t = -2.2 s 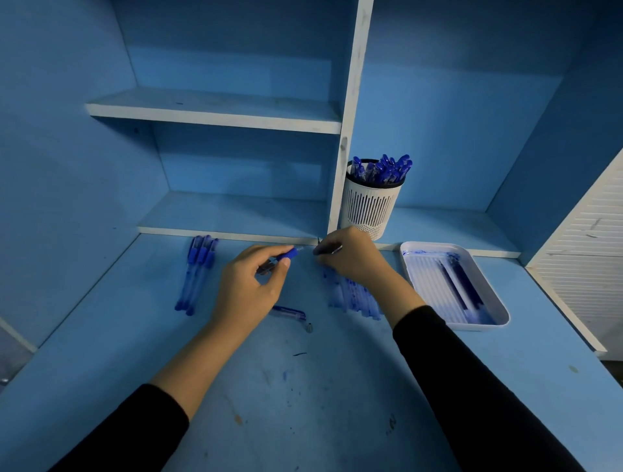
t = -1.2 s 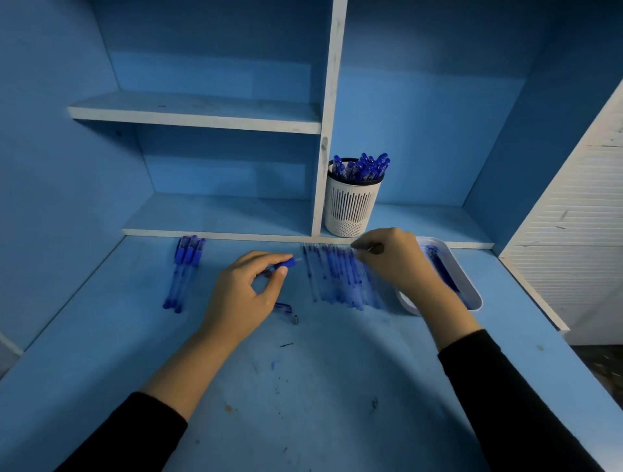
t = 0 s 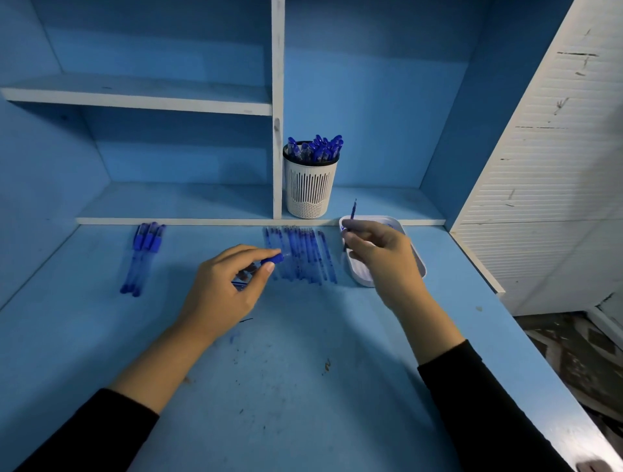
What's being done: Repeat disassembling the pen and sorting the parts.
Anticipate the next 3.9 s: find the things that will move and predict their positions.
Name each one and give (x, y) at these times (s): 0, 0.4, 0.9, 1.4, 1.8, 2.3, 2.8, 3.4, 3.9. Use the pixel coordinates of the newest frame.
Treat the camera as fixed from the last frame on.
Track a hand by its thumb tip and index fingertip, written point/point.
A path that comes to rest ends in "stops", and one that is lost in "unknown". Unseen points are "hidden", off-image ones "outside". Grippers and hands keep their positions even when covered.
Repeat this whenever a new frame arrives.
blue pen: (261, 263) (263, 265) (259, 267) (259, 266) (258, 270) (224, 264) (215, 275) (227, 281) (228, 281)
small metal pen tip: (254, 296) (254, 296) (254, 296) (254, 296) (254, 296) (254, 296) (277, 262) (264, 275) (263, 274)
blue ink refill: (349, 224) (325, 238) (326, 236) (291, 251) (290, 259) (259, 255) (251, 266) hidden hidden
left hand: (269, 262)/(277, 251) (271, 264)/(280, 253) (270, 264)/(279, 252) (268, 263)/(275, 251) (269, 268)/(271, 253) (238, 264)/(244, 250) (229, 278)/(235, 263) (239, 282)/(247, 271) (238, 281)/(246, 269)
right hand: (348, 236)/(344, 225) (327, 234)/(330, 233) (325, 233)/(329, 230) (303, 247)/(309, 237) (299, 255)/(299, 251) (259, 302)/(259, 284) (279, 266)/(276, 260) (267, 280)/(263, 271) (265, 284)/(263, 269)

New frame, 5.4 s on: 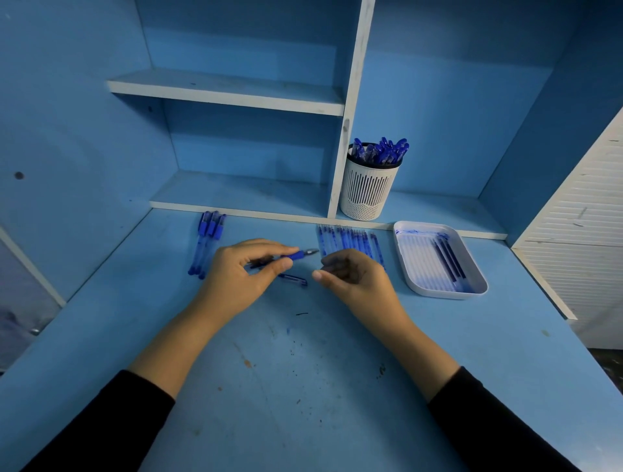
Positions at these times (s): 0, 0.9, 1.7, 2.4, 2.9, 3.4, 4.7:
blue pen: (277, 259) (274, 264) (297, 272) (425, 143) (376, 144) hidden hidden
blue pen: (212, 245) (212, 245) (212, 245) (212, 245) (212, 245) (212, 245) (228, 245)
blue pen cap: (294, 279) (325, 260) (322, 271) (474, 124) hidden hidden hidden
left hand: (290, 261)/(297, 247) (285, 267)/(295, 256) (292, 271)/(307, 263) (303, 242)/(301, 224) (304, 245)/(298, 225) (282, 246)/(284, 229) (195, 251)/(198, 225)
right hand: (314, 274)/(322, 265) (338, 259)/(329, 253) (322, 267)/(316, 262) (464, 132)/(480, 121) (380, 127)/(379, 125) (338, 205)/(336, 196) (228, 254)/(226, 240)

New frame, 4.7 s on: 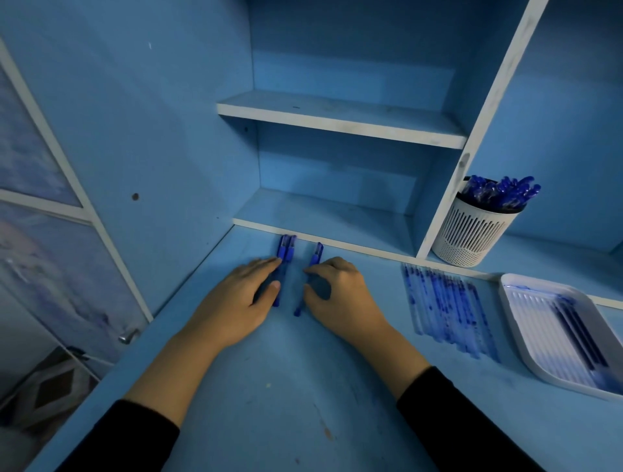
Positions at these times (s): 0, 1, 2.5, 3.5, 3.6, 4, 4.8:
blue pen: (309, 278) (368, 291) (402, 325) (381, 322) stops
blue pen cap: hidden hidden (434, 295) (384, 336) stops
small metal pen tip: hidden hidden (422, 308) (409, 319) (412, 318) (409, 321) (425, 323)
left hand: (274, 279)/(279, 251) (346, 282)/(345, 251) (407, 322)/(415, 295) (384, 319)/(395, 308) (383, 319)/(393, 307) (380, 319)/(396, 307) (385, 321)/(396, 310)
right hand: (306, 286)/(305, 270) (369, 302)/(369, 285) (448, 291)/(452, 285) (413, 323)/(411, 319) (410, 324)/(410, 312) (409, 320)/(413, 314) (423, 326)/(424, 319)

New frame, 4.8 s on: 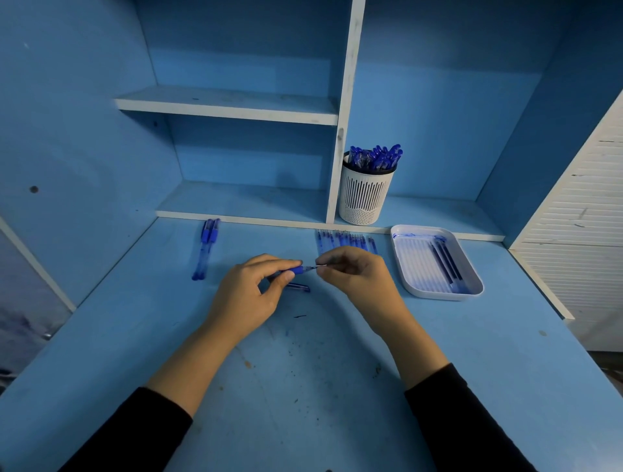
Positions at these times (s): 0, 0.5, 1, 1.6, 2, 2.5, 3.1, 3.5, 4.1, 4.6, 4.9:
blue pen: (284, 272) (277, 271) (285, 276) (283, 271) (289, 275) (280, 247) (284, 238) (289, 246) (312, 256) (316, 261) (319, 257)
small metal pen tip: (320, 266) (320, 294) stops
empty clear pen refill: (311, 268) (307, 265) (312, 272) (332, 248) (366, 235) (322, 245) (317, 239) (319, 250) stops
blue ink refill: (441, 262) (441, 262) (441, 262) (441, 262) (441, 262) (441, 262) (441, 262) (439, 259) (435, 256) (429, 251) (401, 238)
left hand: (291, 271)/(300, 261) (285, 269)/(295, 257) (292, 275)/(303, 263) (292, 269)/(300, 255) (298, 274)/(306, 261) (289, 246)/(294, 230) (291, 238)/(298, 227) (297, 244)/(303, 234) (319, 254)/(326, 243) (325, 258)/(333, 247) (327, 255)/(336, 242)
right hand: (320, 269)/(319, 263) (321, 295)/(319, 293) (313, 274)/(314, 266) (353, 244)/(354, 233) (376, 234)/(380, 224) (332, 238)/(326, 226) (315, 238)/(314, 231) (386, 234)/(379, 230) (448, 269)/(432, 259) (440, 258)/(419, 248) (400, 237)/(402, 229)

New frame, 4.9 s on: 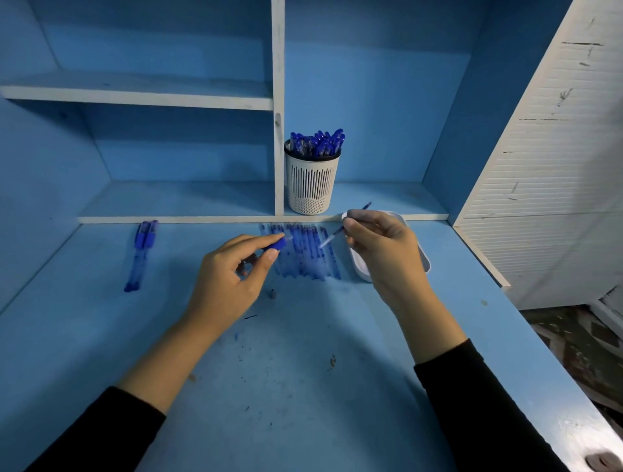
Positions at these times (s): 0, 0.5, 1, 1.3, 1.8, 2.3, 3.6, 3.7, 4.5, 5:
blue pen: (263, 252) (269, 256) (267, 255) (265, 259) (258, 267) (233, 252) (253, 270) stops
small metal pen tip: (272, 293) (272, 293) (272, 293) (272, 293) (272, 293) (269, 295) (284, 264) stops
blue ink refill: (346, 225) (334, 226) (316, 223) (298, 241) (286, 257) (262, 241) hidden hidden hidden hidden
left hand: (271, 249)/(280, 235) (279, 254)/(289, 237) (276, 253)/(284, 236) (274, 258)/(283, 242) (268, 265)/(280, 250) (241, 250)/(250, 236) (263, 268)/(275, 255) stops
right hand: (346, 223)/(347, 216) (340, 222)/(344, 218) (311, 238)/(305, 230) (312, 238)/(311, 231) (299, 259)/(289, 252) (274, 295)/(266, 292) (288, 262)/(286, 262) (287, 266)/(288, 259) stops

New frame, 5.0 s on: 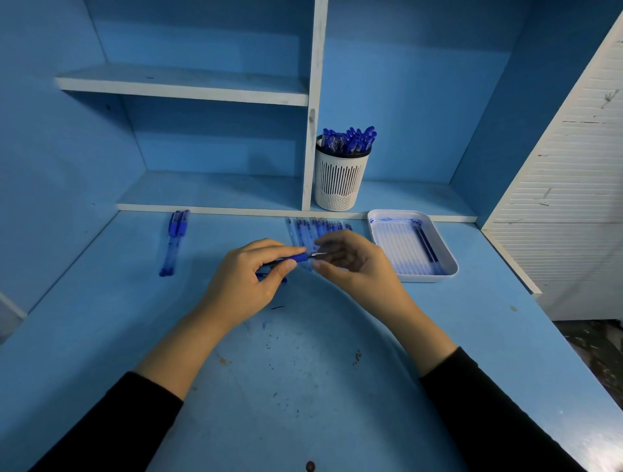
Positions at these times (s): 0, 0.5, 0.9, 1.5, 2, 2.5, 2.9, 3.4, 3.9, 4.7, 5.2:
blue pen: (282, 261) (283, 263) (251, 242) (258, 252) (264, 256) (282, 263) (303, 231) (366, 90) hidden hidden hidden
blue pen: (178, 243) (178, 243) (178, 243) (178, 243) (178, 243) (178, 243) (178, 243) (178, 243) (178, 243) (178, 243) (196, 240)
blue pen cap: (272, 277) (272, 277) (272, 277) (315, 247) (305, 251) (309, 260) (330, 212) (389, 63) hidden hidden hidden
small metal pen tip: (316, 255) (316, 257) (279, 230) (289, 244) (293, 251) hidden hidden hidden hidden hidden hidden
left hand: (292, 260)/(304, 246) (292, 261)/(302, 248) (259, 240)/(268, 227) (266, 253)/(280, 242) (274, 257)/(285, 247) (278, 263)/(291, 255) (275, 234)/(284, 219) (268, 247)/(262, 225) (267, 247)/(262, 233) (148, 257)/(143, 239) (146, 255)/(142, 234)
right hand: (314, 262)/(316, 248) (316, 261)/(314, 256) (285, 281)/(285, 263) (329, 244)/(318, 241) (319, 248)/(309, 241) (306, 265)/(301, 253) (329, 219)/(334, 200) (388, 70)/(393, 59) (336, 152)/(334, 147) (187, 248)/(183, 227) (186, 245)/(189, 234)

